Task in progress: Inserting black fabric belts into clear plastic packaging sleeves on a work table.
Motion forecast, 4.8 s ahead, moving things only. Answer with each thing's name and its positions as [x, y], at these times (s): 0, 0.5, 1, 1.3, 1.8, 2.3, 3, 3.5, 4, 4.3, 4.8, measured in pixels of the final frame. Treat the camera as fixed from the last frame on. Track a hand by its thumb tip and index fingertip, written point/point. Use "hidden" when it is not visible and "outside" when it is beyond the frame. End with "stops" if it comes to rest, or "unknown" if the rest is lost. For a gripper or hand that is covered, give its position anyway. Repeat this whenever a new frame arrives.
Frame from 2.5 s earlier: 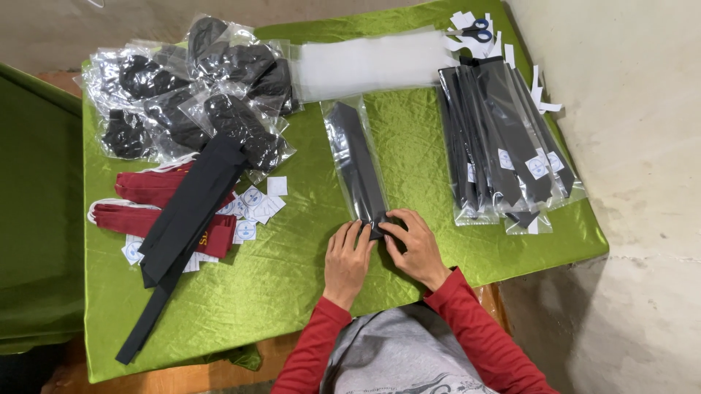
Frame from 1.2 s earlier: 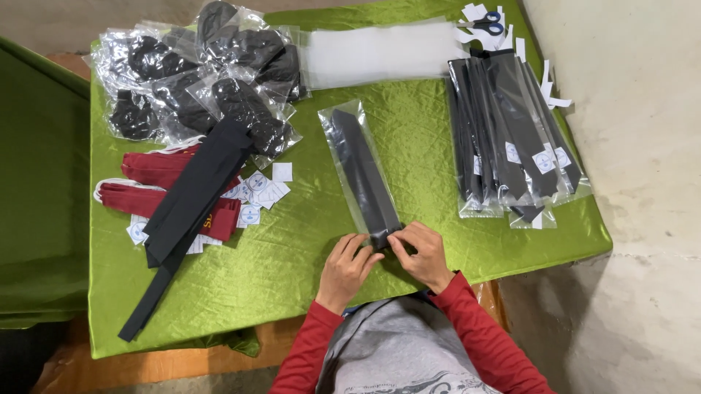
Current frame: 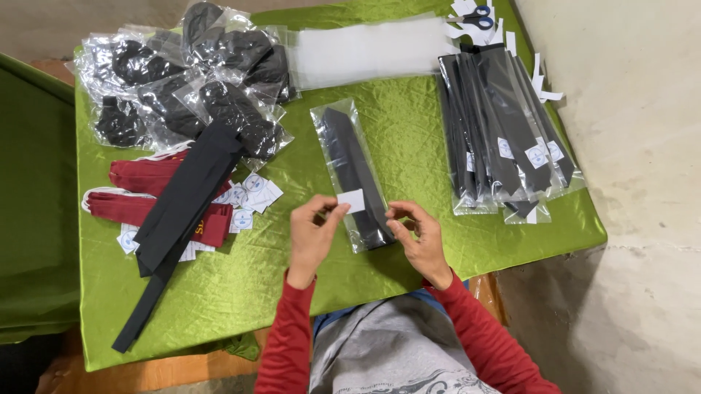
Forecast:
small white paper label with blue logo: [352, 201] [422, 224] [414, 240] [399, 250] [411, 247] [389, 246] [383, 235] [374, 224] [377, 229] [352, 176] [345, 171]
left hand: [347, 207]/[343, 207] [383, 243]/[381, 230] [377, 240]/[383, 235] [375, 231]/[378, 227] [374, 247]/[374, 245] [380, 236]/[381, 236] [385, 241]/[385, 238] [387, 240]/[387, 239] [388, 240]/[388, 238] [387, 242]/[387, 241] [382, 242]/[382, 241]
right hand: [388, 219]/[388, 206] [427, 228]/[426, 226] [426, 237]/[420, 235] [409, 249]/[403, 251] [424, 248]/[416, 246] [390, 251]/[385, 250] [384, 257]/[389, 239] [387, 257]/[390, 235] [382, 254]/[386, 235] [382, 251]/[381, 214] [393, 260]/[381, 240]

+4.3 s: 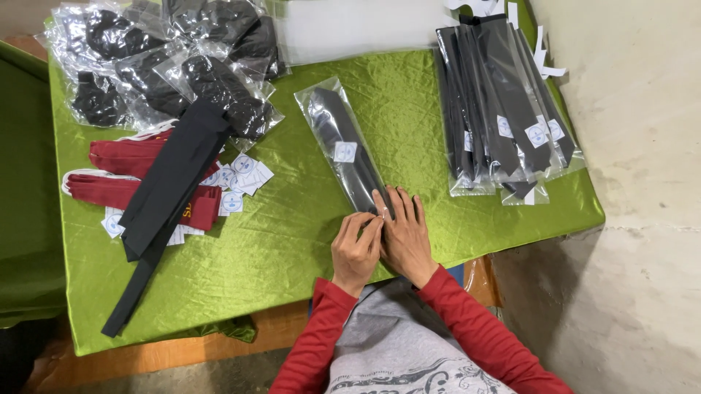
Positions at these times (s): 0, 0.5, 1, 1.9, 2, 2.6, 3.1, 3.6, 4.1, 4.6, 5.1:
black tie in clear plastic sleeve: [345, 152] [344, 155] [344, 152] [334, 164] [336, 168] [363, 181] [354, 187] [337, 203] [341, 210] [324, 212] [483, 41]
small white paper label with blue logo: [345, 152] [338, 146] [340, 146] [294, 145] [300, 147] [365, 143] [353, 147] [345, 168] [346, 175] [414, 149] [512, 110]
left hand: [381, 220]/[380, 219] [375, 220]/[375, 219] [386, 216]/[384, 209] [365, 179]/[357, 161] [368, 188]/[353, 173] [361, 198]/[343, 181] [350, 211]/[335, 184] [341, 271]/[304, 231] [333, 274]/[298, 238] [300, 251]/[283, 208] [218, 229]/[194, 215]
right hand: [376, 230]/[375, 192] [386, 238]/[375, 218] [393, 211]/[388, 201] [393, 220]/[381, 210] [406, 217]/[398, 204] [376, 229]/[380, 228] [378, 165]/[379, 149] [370, 168]/[373, 159] [349, 163]/[347, 133] [359, 204]/[343, 192] [517, 95]/[529, 84]

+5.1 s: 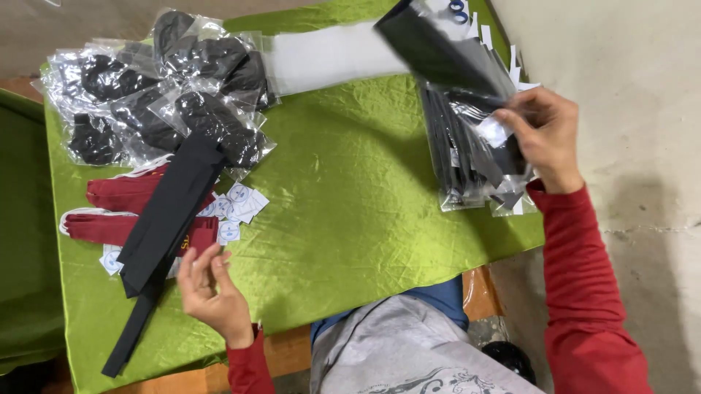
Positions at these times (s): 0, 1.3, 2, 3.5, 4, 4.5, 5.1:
black tie in clear plastic sleeve: [460, 68] [480, 121] [477, 129] stops
small white paper label with blue logo: [493, 130] hidden [494, 152] stops
long black fabric tie: [171, 212] [171, 212] [169, 209] hidden hidden [180, 158] [293, 227]
left hand: [217, 259]/[192, 247] [225, 263]/[218, 251] [199, 196]/[170, 172] unknown
right hand: [496, 116]/[506, 105] [462, 126]/[481, 89] [406, 220]/[404, 215] [409, 224]/[408, 220] [406, 213]/[402, 196] [416, 195]/[412, 175] [435, 115]/[432, 104]

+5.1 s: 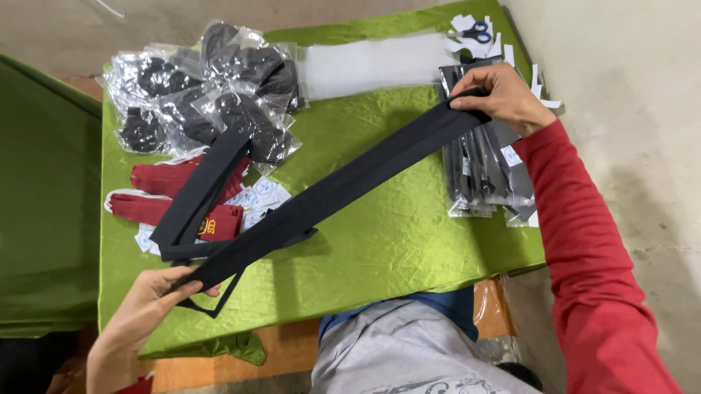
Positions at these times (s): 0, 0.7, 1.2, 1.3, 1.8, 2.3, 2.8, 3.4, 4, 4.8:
long black fabric tie: [312, 205] [279, 235] [296, 251] [295, 248] [287, 251] [284, 249] [279, 250] [273, 254] [271, 240] [290, 223]
left hand: [200, 289]/[213, 282] [153, 380]/[147, 349] [184, 347]/[190, 348] [185, 356]/[191, 362] [173, 372]/[180, 372] [159, 366]/[164, 368] [167, 369]/[170, 368] [154, 364]/[159, 369] [171, 319]/[196, 283] [216, 301]/[214, 280]
right hand: [454, 108]/[452, 97] [410, 87]/[414, 84] [316, 237]/[300, 214] [327, 215]/[316, 192] [377, 123]/[382, 98] [329, 193]/[322, 169] [366, 127]/[376, 99] [359, 142]/[363, 117] [287, 293]/[282, 282] [315, 292]/[301, 271]

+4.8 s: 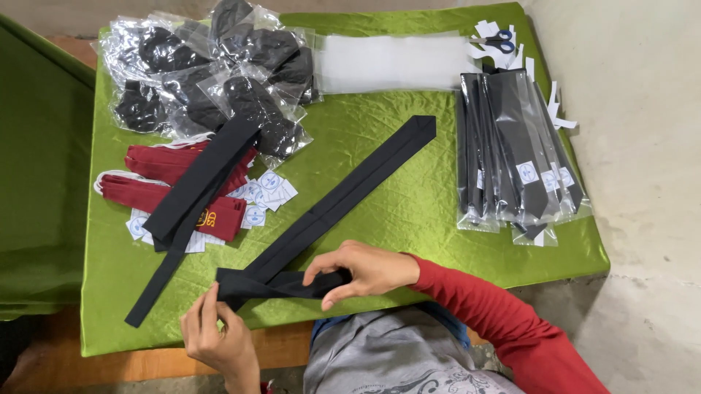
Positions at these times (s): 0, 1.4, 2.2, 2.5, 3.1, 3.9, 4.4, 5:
long black fabric tie: [301, 233] [331, 204] [334, 210] [322, 211] [316, 218] [314, 218] [313, 221] [310, 223]
left hand: [216, 308]/[216, 287] [250, 304]/[243, 289] [227, 308]/[206, 298] [214, 325]/[193, 312] [206, 328]/[192, 315] [207, 327]/[190, 313] [207, 329]/[192, 315] [211, 332]/[193, 316]
right hand: [326, 311]/[312, 287] [442, 100]/[445, 103] [383, 155]/[380, 138] [299, 266]/[282, 243] [323, 185]/[319, 155] [417, 104]/[411, 88] [433, 110]/[428, 94] [349, 193]/[339, 168]

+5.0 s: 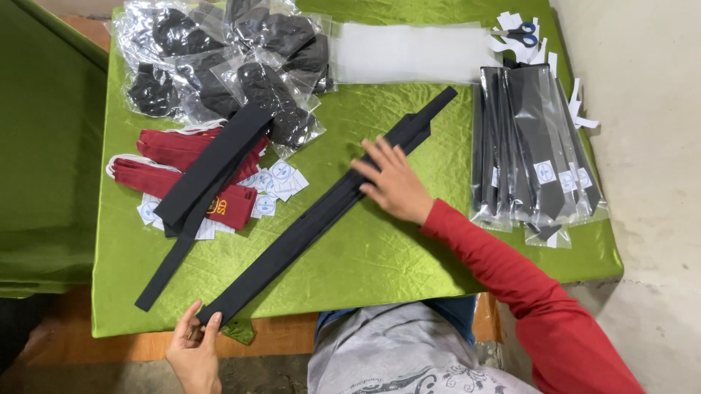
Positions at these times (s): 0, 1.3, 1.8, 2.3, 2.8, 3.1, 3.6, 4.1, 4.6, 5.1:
long black fabric tie: [320, 216] [322, 210] [323, 209] [325, 210] [324, 214] [322, 215] [317, 219] [315, 223] [359, 201] [369, 168]
left hand: [218, 319]/[201, 303] [218, 316]/[200, 300] [219, 318]/[201, 302] [221, 318]/[202, 302] [219, 319]/[202, 303] [215, 317]/[198, 303] [216, 321]/[200, 307] [216, 318]/[178, 303] [272, 281]/[232, 258] [352, 239]/[338, 205]
right hand: [361, 187]/[352, 161] [449, 100]/[447, 84] [443, 94]/[448, 94] [442, 93]/[449, 92] [447, 90]/[460, 74] [437, 96]/[447, 68] [406, 152]/[395, 146] [347, 221]/[330, 213] [292, 259]/[283, 249] [385, 144]/[389, 154]

